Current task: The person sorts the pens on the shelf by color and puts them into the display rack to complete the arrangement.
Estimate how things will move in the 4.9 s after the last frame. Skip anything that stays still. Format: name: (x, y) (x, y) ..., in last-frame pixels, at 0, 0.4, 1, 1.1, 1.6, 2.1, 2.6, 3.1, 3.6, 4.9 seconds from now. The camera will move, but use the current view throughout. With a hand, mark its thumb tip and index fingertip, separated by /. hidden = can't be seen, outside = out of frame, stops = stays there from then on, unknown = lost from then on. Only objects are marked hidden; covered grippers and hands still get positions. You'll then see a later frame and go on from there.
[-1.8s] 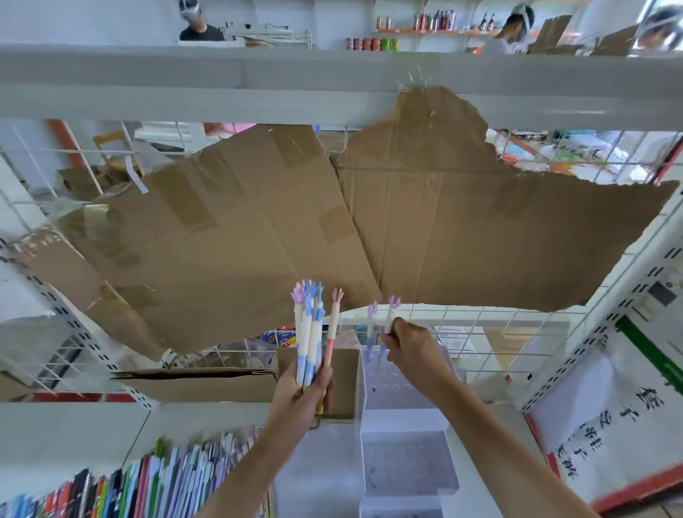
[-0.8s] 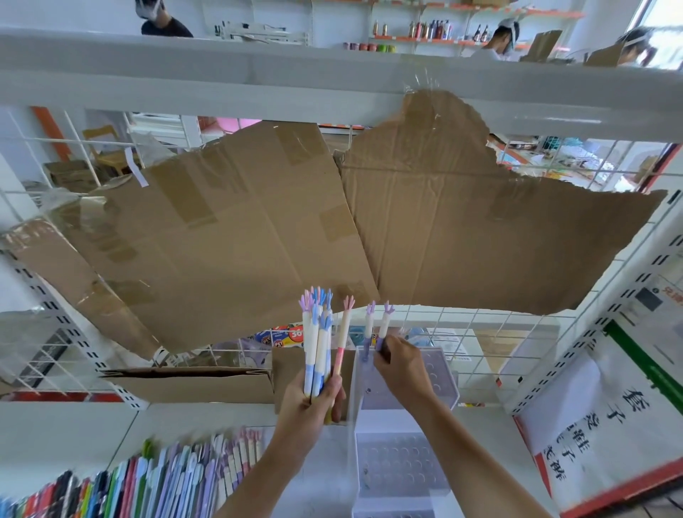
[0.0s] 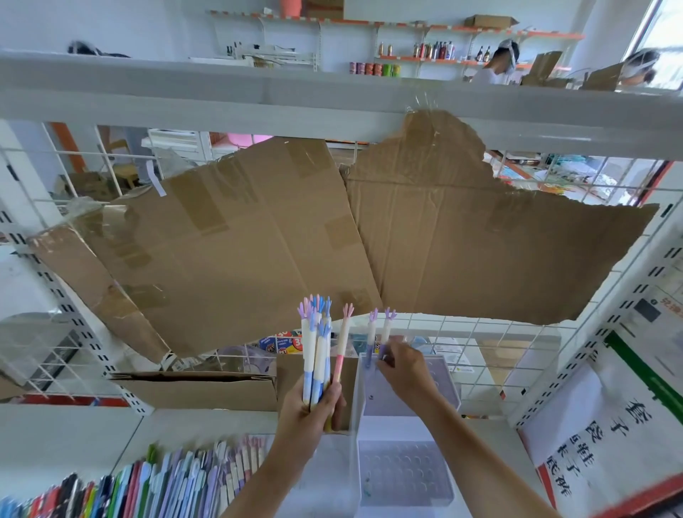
bunch of cream pens with mostly blue tops: (316, 352) (337, 352) (316, 353) (317, 353) (315, 356) (339, 355) (323, 349) (325, 353) (327, 353) (332, 346)
cream pen with pink top: (343, 341) (367, 341) (405, 326) (397, 334) stops
cream pen with blue top: hidden hidden hidden hidden (344, 342) (372, 344) (426, 321) (406, 336) stops
cream pen with blue top: hidden hidden hidden hidden hidden hidden hidden hidden (348, 339) (416, 334)
left hand: (339, 379)/(335, 396) (356, 380)/(356, 390) (335, 377)/(333, 392) (333, 377)/(330, 390) (336, 383)/(341, 402) (358, 383)/(358, 395) (340, 375)/(341, 391) (341, 379)/(343, 396) (342, 378)/(349, 385) (349, 371)/(350, 376)
right hand: (381, 355)/(382, 359) (360, 367)/(366, 385) (399, 334)/(401, 345) (395, 343)/(396, 350) (391, 354)/(394, 359) (370, 367)/(377, 384) (418, 332)/(418, 339) (402, 350)/(405, 361) (415, 357)/(411, 356) (419, 358)/(416, 357)

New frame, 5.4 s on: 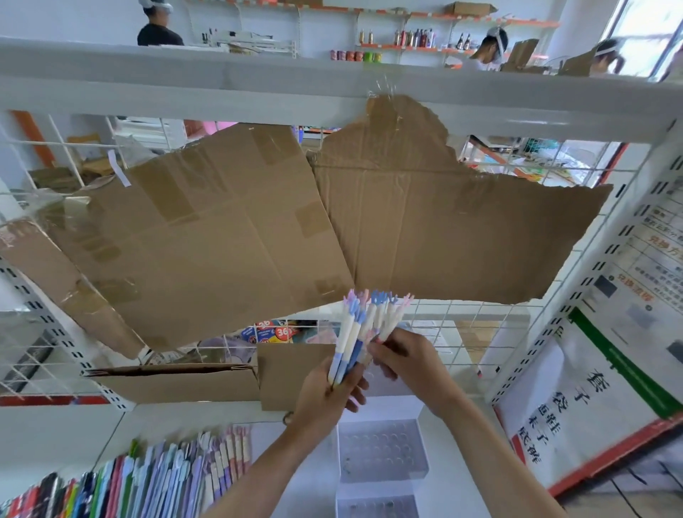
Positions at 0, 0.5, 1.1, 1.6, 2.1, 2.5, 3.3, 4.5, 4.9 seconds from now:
bunch of cream pens with mostly blue tops: (348, 340) (305, 335) (319, 336) (321, 334) (317, 340) (314, 337) (327, 339) (286, 341) (291, 344)
cream pen with pink top: (391, 323) (407, 312) (400, 319) (400, 319) (400, 319) (400, 319) (400, 319) hidden hidden
cream pen with blue top: hidden (319, 311) (342, 311) (435, 295) (413, 321) stops
cream pen with pink top: hidden hidden (334, 316) (337, 315) (335, 320) (341, 319) (428, 312) (421, 319) (421, 319)
cream pen with blue top: hidden hidden hidden hidden hidden hidden hidden (362, 312) (355, 326)
left hand: (361, 362)/(362, 366) (320, 352)/(319, 362) (334, 358)/(339, 362) (337, 351)/(339, 354) (330, 357)/(334, 372) (333, 355)/(337, 351) (338, 356)/(338, 366) (301, 355)/(306, 363) (306, 359)/(314, 374)
right hand: (372, 345)/(377, 358) (398, 322)/(405, 333) (406, 343)/(396, 340) (417, 316)/(421, 328) (406, 336)/(411, 344) (419, 344)/(411, 338) (424, 326)/(424, 336) (362, 318)/(368, 325) (352, 337)/(356, 345)

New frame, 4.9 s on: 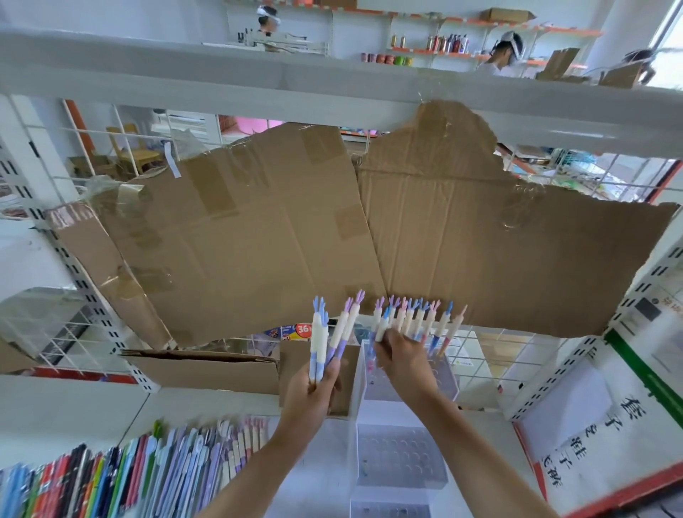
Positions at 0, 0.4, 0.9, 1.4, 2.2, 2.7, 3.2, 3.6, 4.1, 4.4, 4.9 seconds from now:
bunch of cream pens with mostly blue tops: (320, 342) (343, 343) (322, 340) (325, 340) (360, 351) (347, 343) (349, 342) (364, 346) hidden hidden hidden
cream pen with purple top: (349, 325) (374, 333) (414, 318) (395, 334) hidden hidden hidden hidden hidden hidden hidden
cream pen with purple top: (338, 329) (364, 332) (341, 331) (347, 329) (388, 347) (403, 334) (399, 332) hidden hidden hidden hidden
cream pen with blue top: hidden hidden hidden hidden hidden (355, 341) (359, 343) (381, 350) (436, 317) (413, 333) (412, 333)
cream pen with blue top: hidden hidden hidden hidden hidden hidden (345, 338) (364, 344) (344, 337) (346, 334) (373, 344)
left hand: (336, 358)/(341, 372) (358, 358)/(362, 380) (334, 353)/(336, 353) (334, 359)/(348, 364) (367, 371)/(377, 394) (345, 360)/(353, 375) (346, 367)/(354, 382) (361, 370)/(371, 385) (345, 358)/(343, 382) (332, 356)/(347, 375) (359, 367)/(371, 380)
right hand: (379, 340)/(382, 348) (367, 360)/(365, 371) (400, 330)/(404, 339) (386, 348)/(385, 347) (367, 367)/(374, 385) (397, 342)/(397, 349) (396, 344)/(396, 345) (379, 372)/(373, 382) (426, 332)/(431, 342) (409, 343)/(412, 350) (408, 368)/(404, 365)

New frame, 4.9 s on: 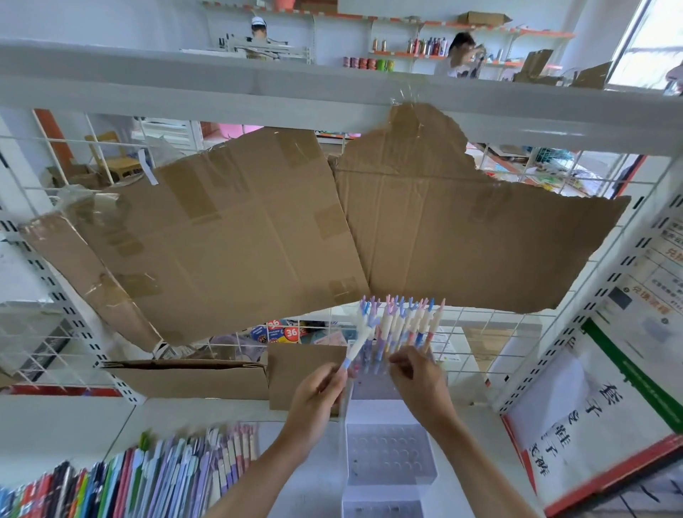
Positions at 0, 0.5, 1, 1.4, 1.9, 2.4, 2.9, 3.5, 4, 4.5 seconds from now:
cream pen with blue top: (357, 343) (434, 319) (417, 328) (412, 328) hidden hidden hidden hidden hidden hidden
bunch of cream pens with pink and purple tops: (234, 457) (234, 457) (234, 457) (234, 457) (234, 457) (241, 447) (250, 440) (289, 363) (333, 339) (356, 346)
left hand: (343, 367)/(356, 379) (357, 367)/(348, 363) (357, 369)/(354, 371) (344, 381)/(341, 400) (234, 488)/(230, 480) (260, 466)/(220, 465) (244, 470)/(232, 467) (307, 404)/(298, 377) (308, 362)/(330, 382) (346, 367)/(348, 392)
right hand: (393, 365)/(389, 363) (424, 334)/(428, 343) (401, 342)/(405, 346) (405, 368)/(409, 358) (295, 461)/(293, 452) (293, 488)/(296, 480) (291, 470)/(294, 476) (277, 370)/(279, 360) (314, 326)/(318, 322) (342, 319)/(358, 316)

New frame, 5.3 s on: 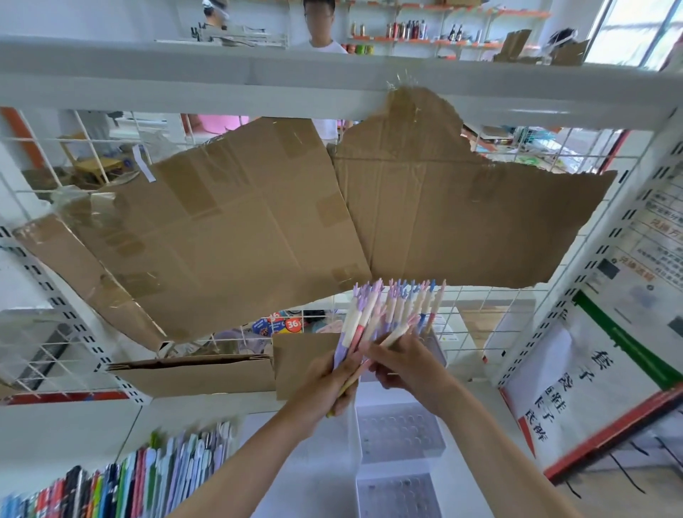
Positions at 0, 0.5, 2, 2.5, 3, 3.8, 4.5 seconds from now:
bunch of cream pens with pink and purple tops: (357, 326) (355, 320) (359, 329) (361, 329) (361, 326) (366, 330) (322, 335)
cream pen with pink top: (393, 336) (453, 311) (437, 308) (431, 311) hidden hidden hidden
cream pen with purple top: hidden hidden (382, 332) (382, 329) (475, 298) (439, 314) (439, 314)
left hand: (362, 350)/(356, 373) (356, 345)/(356, 342) (360, 355)/(363, 367) (361, 356)/(362, 378) (360, 353)/(368, 359) (366, 360)/(371, 379) (326, 354)/(328, 367)
right hand: (360, 346)/(368, 359) (435, 324)/(431, 329) (435, 314)/(440, 318) (424, 344)/(417, 349) (455, 310)/(451, 322) (399, 356)/(394, 362) (373, 333)/(375, 336)

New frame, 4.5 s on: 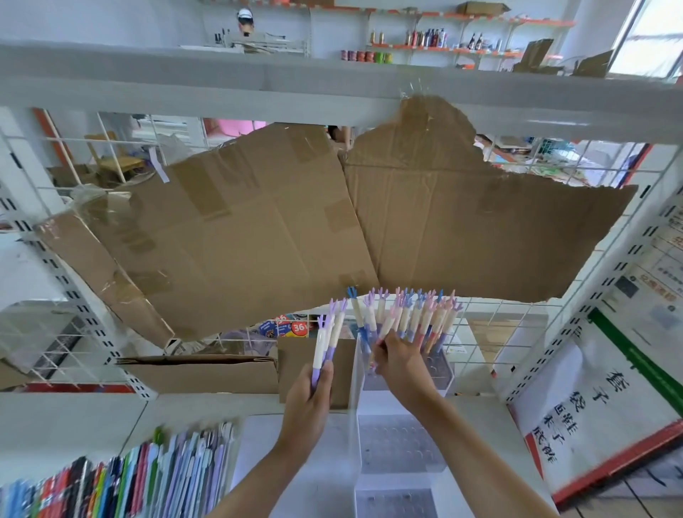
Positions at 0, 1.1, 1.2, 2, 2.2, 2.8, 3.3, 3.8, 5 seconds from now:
bunch of cream pens with pink and purple tops: (326, 341) (349, 295) (353, 297) (351, 296) (350, 297) (349, 297) (345, 296) (346, 296) (339, 299)
left hand: (329, 360)/(331, 373) (353, 311)/(364, 322) (355, 314)/(367, 326) (358, 310)/(373, 313) (358, 312)/(372, 314) (357, 312)/(370, 313) (352, 314)/(367, 314) (354, 311)/(368, 313) (347, 318)/(364, 319)
right hand: (377, 341)/(380, 344) (373, 346)/(375, 348) (371, 347)/(375, 346) (404, 316)/(388, 299) (399, 316)/(375, 302) (403, 317)/(371, 301) (419, 314)/(394, 294) (403, 318)/(360, 315) (399, 311)/(377, 311)

